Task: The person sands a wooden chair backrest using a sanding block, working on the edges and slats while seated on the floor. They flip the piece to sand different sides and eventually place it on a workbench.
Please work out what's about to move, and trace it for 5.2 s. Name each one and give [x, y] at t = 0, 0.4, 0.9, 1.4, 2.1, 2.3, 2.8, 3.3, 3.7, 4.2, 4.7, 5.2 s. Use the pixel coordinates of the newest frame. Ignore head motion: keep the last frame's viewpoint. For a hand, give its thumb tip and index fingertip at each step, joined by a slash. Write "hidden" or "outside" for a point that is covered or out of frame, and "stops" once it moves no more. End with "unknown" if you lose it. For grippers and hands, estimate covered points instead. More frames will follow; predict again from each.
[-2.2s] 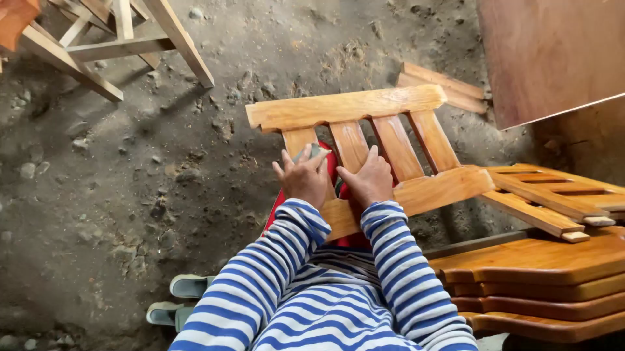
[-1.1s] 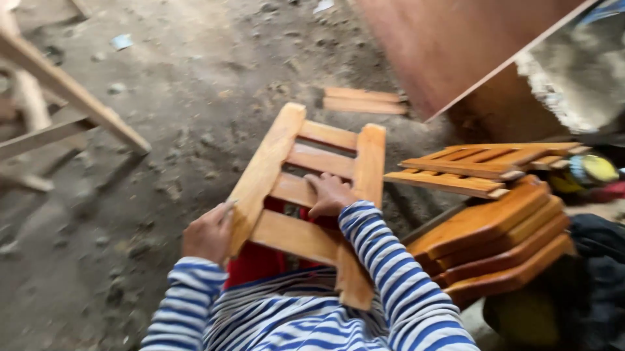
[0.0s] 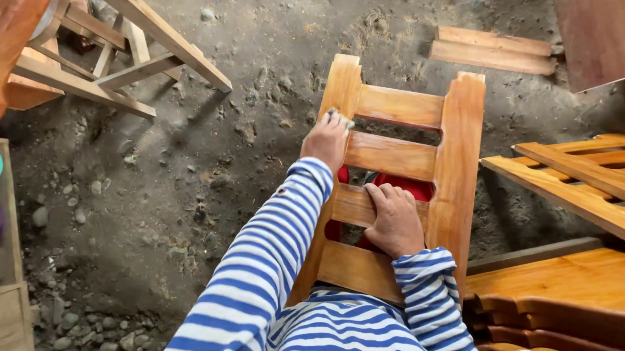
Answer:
slatted wooden chair backrest: [386, 180] [390, 172] [389, 167] [384, 170] [392, 164] [386, 169] [392, 166] [388, 170] [387, 174] [399, 169] [389, 181] [385, 186]
grey sanding pad: [339, 119] [308, 221] [354, 61] [309, 226] [342, 78] [327, 176] [345, 111] [340, 118] [299, 235] [358, 71] [305, 249] [303, 263]
left hand: [349, 129]/[346, 117] [313, 238]/[323, 222] [354, 72]/[359, 67] [317, 242]/[326, 227] [348, 89]/[357, 77] [326, 193]/[334, 176] [349, 121]/[360, 112] [350, 131]/[353, 115] [312, 250]/[316, 234] [369, 81]/[369, 74] [317, 264]/[325, 251] [315, 281]/[323, 269]
right hand: [374, 228]/[367, 187] [371, 221]/[366, 180] [373, 214]/[367, 172] [369, 216]/[362, 177] [372, 213]/[368, 171] [369, 218]/[364, 174] [372, 212]/[370, 173] [369, 216]/[367, 176] [370, 225]/[364, 182] [375, 214]/[376, 173] [367, 229]/[364, 180] [302, 204]/[311, 168]

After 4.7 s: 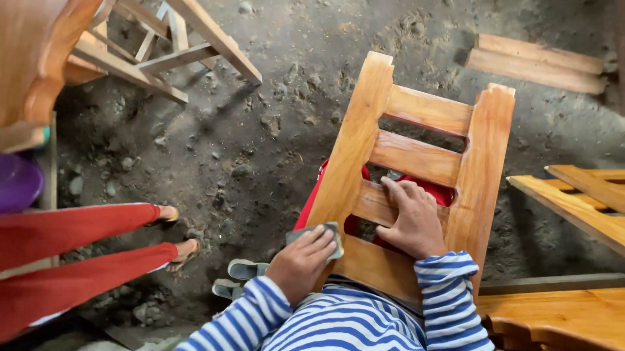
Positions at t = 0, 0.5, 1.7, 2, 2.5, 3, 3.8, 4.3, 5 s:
slatted wooden chair backrest: [408, 183] [403, 188] [407, 177] [414, 186] [423, 188] [415, 189] [397, 181] [401, 180] [408, 179]
grey sanding pad: [316, 241] [313, 254] [312, 243] [316, 248] [318, 248] [365, 209] [431, 222] [447, 265] [481, 156]
left hand: [327, 257]/[336, 245] [323, 273]/[332, 262] [322, 264]/[330, 254] [323, 268]/[332, 258] [324, 269]/[333, 259] [360, 226]/[369, 216] [379, 200]/[381, 197] [367, 183]/[354, 150] [367, 173]/[361, 147]
right hand: [380, 229]/[382, 180] [318, 196]/[331, 163] [346, 194]/[357, 162] [381, 207]/[395, 183] [419, 218]/[430, 202] [368, 267]/[375, 247] [437, 213]/[450, 210] [435, 272]/[439, 252] [473, 155]/[475, 149]

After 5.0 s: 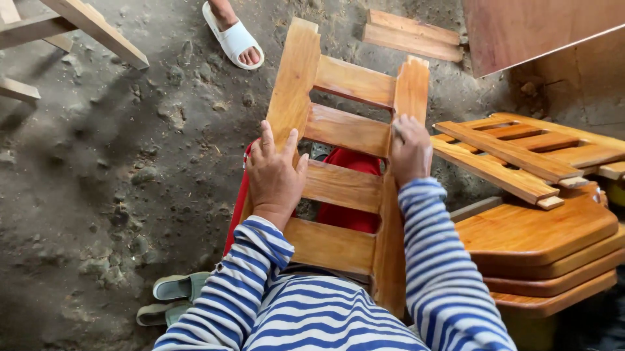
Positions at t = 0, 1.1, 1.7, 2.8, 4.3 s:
slatted wooden chair backrest: [344, 158] [336, 156] [328, 146] [345, 164] [353, 157]
grey sanding pad: [398, 127] [375, 178] [345, 110] [392, 145] [281, 142]
left hand: [304, 159]/[293, 132] [298, 160]/[294, 134] [301, 156]/[296, 131] [304, 169]/[300, 146] [276, 133]/[265, 127]
right hand: [393, 126]/[393, 121] [368, 186]/[368, 181] [343, 117]/[342, 114] [384, 145]/[386, 144] [434, 124]/[441, 127]

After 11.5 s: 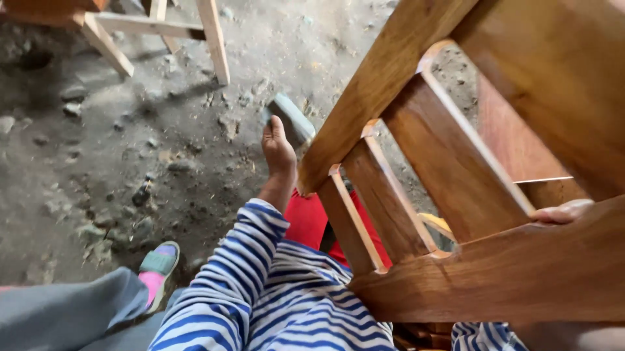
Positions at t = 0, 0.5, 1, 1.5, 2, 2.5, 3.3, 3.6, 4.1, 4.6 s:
slatted wooden chair backrest: hidden [443, 183] [427, 182] [358, 213] [350, 218] [347, 219] [359, 211] stops
grey sanding pad: [290, 119] [332, 99] [355, 23] [327, 96] [319, 109] [337, 182] [348, 197] [336, 221] [342, 180] [337, 198]
left hand: [276, 117]/[284, 118] [320, 97]/[326, 96] [343, 15]/[344, 25] [321, 92]/[313, 98] [315, 110]/[309, 114] [334, 188]/[331, 187] [337, 203]/[349, 194] [328, 229]/[339, 216] [336, 190]/[345, 182] [329, 204]/[338, 197]

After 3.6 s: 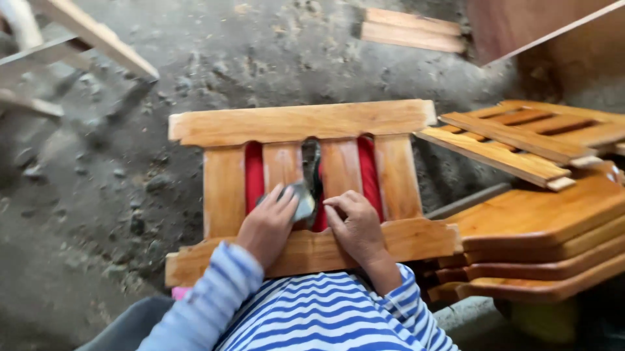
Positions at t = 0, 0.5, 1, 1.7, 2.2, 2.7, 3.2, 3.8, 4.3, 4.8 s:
slatted wooden chair backrest: [312, 183] [313, 182] [313, 183] [315, 184] [318, 185] [319, 185] [317, 180] [319, 174] [333, 157] [326, 154]
grey sanding pad: [296, 202] [294, 149] [293, 174] [287, 153] [295, 213] [317, 166] [422, 207] [372, 231] [440, 188] [331, 225]
left hand: [291, 213]/[298, 196] [291, 163]/[298, 150] [286, 184]/[293, 172] [282, 167]/[286, 157] [291, 225]/[299, 210] [318, 172]/[318, 174] [354, 248]/[354, 207] [299, 264]/[304, 219] [320, 243]/[316, 200] [317, 240]/[332, 218]
right hand: [327, 208]/[323, 204] [318, 218]/[322, 218] [318, 221]/[323, 222] [318, 222]/[324, 224] [324, 214]/[326, 220] [341, 202]/[358, 174] [412, 207]/[414, 201] [358, 238]/[357, 224] [430, 195]/[426, 186] [396, 221]/[383, 208]

